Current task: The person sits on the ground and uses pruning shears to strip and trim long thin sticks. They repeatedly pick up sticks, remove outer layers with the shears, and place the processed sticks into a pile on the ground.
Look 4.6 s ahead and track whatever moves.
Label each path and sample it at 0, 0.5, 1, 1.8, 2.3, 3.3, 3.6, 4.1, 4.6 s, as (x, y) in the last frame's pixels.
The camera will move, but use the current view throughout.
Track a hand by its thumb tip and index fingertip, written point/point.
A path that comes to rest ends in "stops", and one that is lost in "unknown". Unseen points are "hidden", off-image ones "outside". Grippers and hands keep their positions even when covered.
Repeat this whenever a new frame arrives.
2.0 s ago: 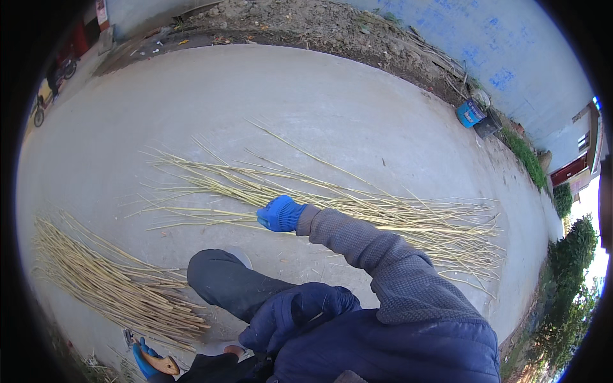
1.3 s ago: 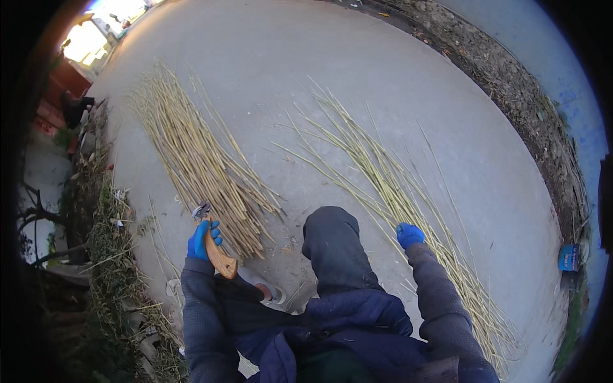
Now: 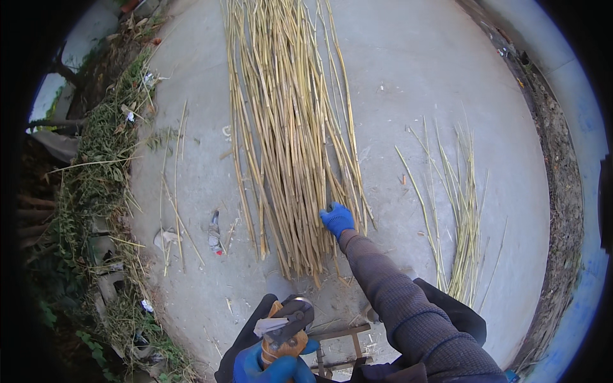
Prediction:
wooden-handled pruning shears: (284, 340) (280, 340) (269, 350) (266, 341) (262, 335) outside outside outside outside
long stick with dark bands: hidden (320, 151) (330, 142) (346, 127) (376, 143) hidden (551, 350) (549, 329) (545, 319)
left hand: (290, 355)/(297, 344) (284, 353)/(297, 345) (265, 346)/(282, 327) (260, 337)/(279, 317) (252, 327)/(271, 303) outside outside outside outside
right hand: (322, 210)/(330, 210) (327, 206)/(325, 205) (343, 201)/(329, 202) (351, 210)/(347, 200) (365, 208)/(354, 211) outside outside/(455, 381) (472, 378)/(448, 371) (466, 375)/(445, 361)

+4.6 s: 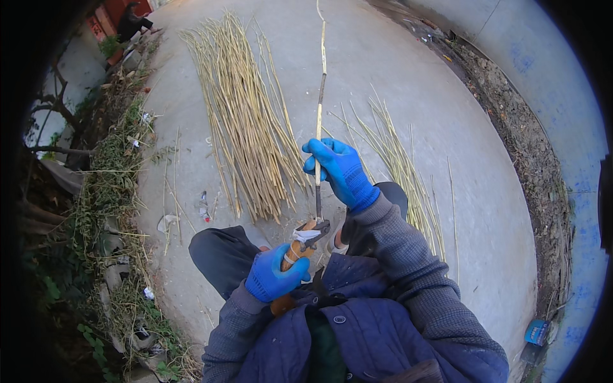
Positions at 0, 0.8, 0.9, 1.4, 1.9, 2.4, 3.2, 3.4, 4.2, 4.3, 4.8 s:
wooden-handled pruning shears: (294, 255) (292, 256) (292, 256) (299, 267) (300, 266) (307, 269) (315, 278) (314, 271) (300, 210) (301, 205) (220, 159)
long stick with dark bands: (322, 86) (328, 80) (325, 78) (327, 96) (337, 93) (341, 88) (369, 86) (368, 87) (307, 93) (301, 89) (265, 172)
left hand: (304, 264)/(302, 257) (299, 264)/(297, 255) (300, 265)/(298, 255) (306, 273)/(304, 272) (308, 271)/(301, 268) (317, 280)/(313, 278) (321, 289)/(316, 284) (322, 281)/(313, 276) (310, 208)/(311, 208) (313, 197)/(316, 197) (217, 136)/(224, 138)
right hand: (315, 142)/(307, 150) (311, 150)/(313, 158) (311, 149)/(314, 157) (317, 188)/(318, 190) (328, 144)/(308, 159) (347, 111)/(318, 127) (367, 117)/(343, 136) (370, 127)/(346, 145) (344, 183)/(337, 168) (330, 207)/(325, 191) (384, 278)/(384, 270)

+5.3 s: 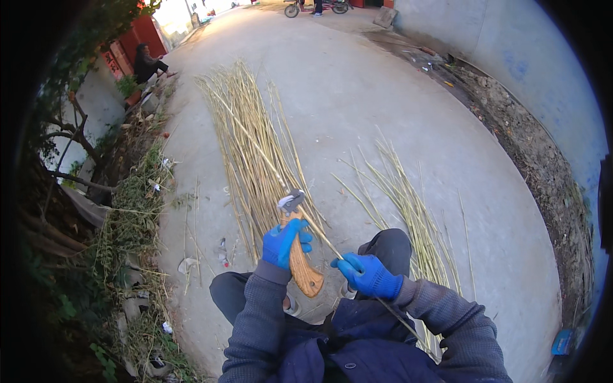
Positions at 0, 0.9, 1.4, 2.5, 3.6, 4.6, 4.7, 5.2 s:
wooden-handled pruning shears: (295, 239) (304, 246) (217, 227) (273, 238) (299, 272) (249, 235) (251, 234) (255, 229)
long stick with dark bands: (314, 226) (331, 234) (312, 280) (453, 325) hidden hidden hidden hidden
left hand: (290, 216)/(297, 217) (307, 229)/(311, 229) (210, 213)/(214, 211) (283, 224)/(283, 226) (310, 276)/(312, 268) (253, 234)/(260, 240) (253, 234)/(260, 240) (258, 227)/(263, 228)
right hand: (342, 270)/(337, 267) (358, 273)/(353, 268) (393, 333)/(389, 330) (443, 327)/(443, 329) (325, 249)/(317, 240) (318, 212)/(323, 209) (315, 210)/(321, 206) (325, 211)/(325, 210)

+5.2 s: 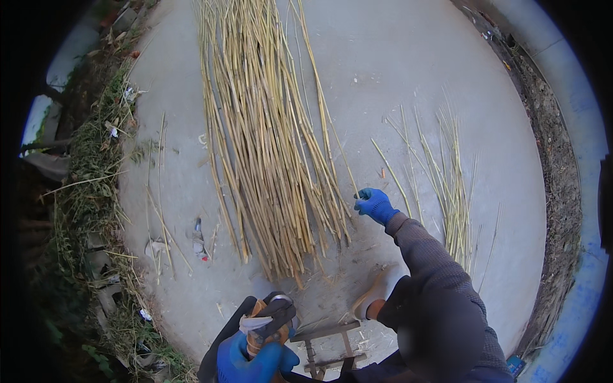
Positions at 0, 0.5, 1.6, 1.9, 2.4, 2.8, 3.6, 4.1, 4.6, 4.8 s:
wooden-handled pruning shears: (266, 335) (268, 341) outside outside outside outside outside (308, 318) (319, 298) (382, 310)
thin pale yellow stick: (337, 142) (338, 114) (383, 329) (370, 340) (369, 358) (375, 347) (361, 340) (367, 354) (383, 345) (431, 334)
left hand: (276, 344)/(279, 320) (274, 334)/(282, 322) outside outside outside outside outside/(359, 372) (314, 305)/(318, 283) (344, 284)/(339, 265) (404, 297)/(396, 277)
right hand: (356, 206)/(355, 200) (375, 232)/(350, 228) (372, 365)/(355, 355) (356, 374)/(341, 365) outside/(331, 380) (355, 382)/(334, 374) outside outside outside outside

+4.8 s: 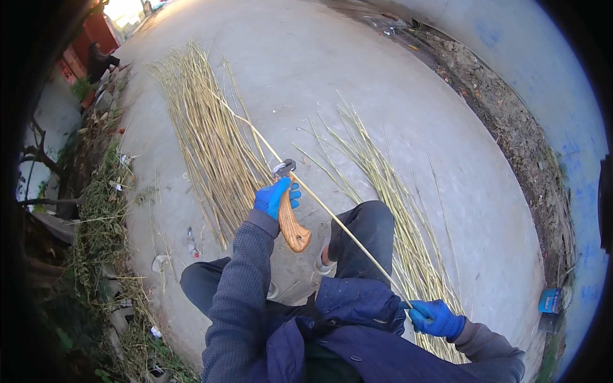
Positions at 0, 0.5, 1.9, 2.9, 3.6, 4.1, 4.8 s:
wooden-handled pruning shears: (286, 204) (306, 234) (238, 205) (153, 203) (214, 210) (238, 228) (206, 218)
thin pale yellow stick: (316, 199) (317, 203) (293, 222) (388, 227) (444, 315) hidden hidden
left hand: (285, 181)/(289, 183) (310, 210)/(312, 211) (231, 181)/(238, 183) (147, 185)/(149, 183) (219, 185)/(220, 185) (240, 206)/(245, 208) (206, 205)/(216, 212)
right hand: (411, 316)/(403, 304) (348, 244)/(342, 250) (401, 312)/(394, 298) (456, 282)/(455, 281) (442, 317)/(441, 318) (438, 264)/(442, 261) (295, 194)/(298, 193)

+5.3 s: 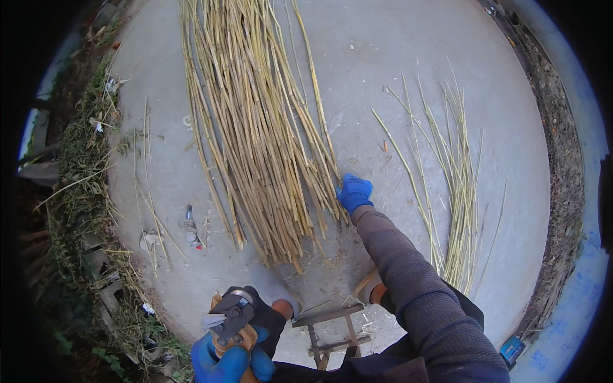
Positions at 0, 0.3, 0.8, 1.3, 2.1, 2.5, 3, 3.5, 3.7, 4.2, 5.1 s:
wooden-handled pruning shears: (236, 337) (241, 336) (234, 339) (211, 323) (226, 341) outside outside outside outside outside (345, 374)
long thick golden stick: (317, 94) (317, 80) (321, 87) (345, 160) (463, 373) (563, 332) (528, 356) (542, 291) (474, 349) hidden outside
left hand: (244, 346)/(256, 336) (248, 343)/(256, 334) (227, 330)/(242, 312) (188, 314)/(204, 290) (215, 335)/(223, 316) outside outside outside outside outside (351, 378)/(353, 351)
right hand: (340, 188)/(347, 184) (344, 189)/(346, 185) (353, 196)/(351, 191) (348, 246)/(343, 252) (395, 332)/(385, 320) outside outside/(403, 381) outside outside outside/(365, 382) outside/(385, 381)

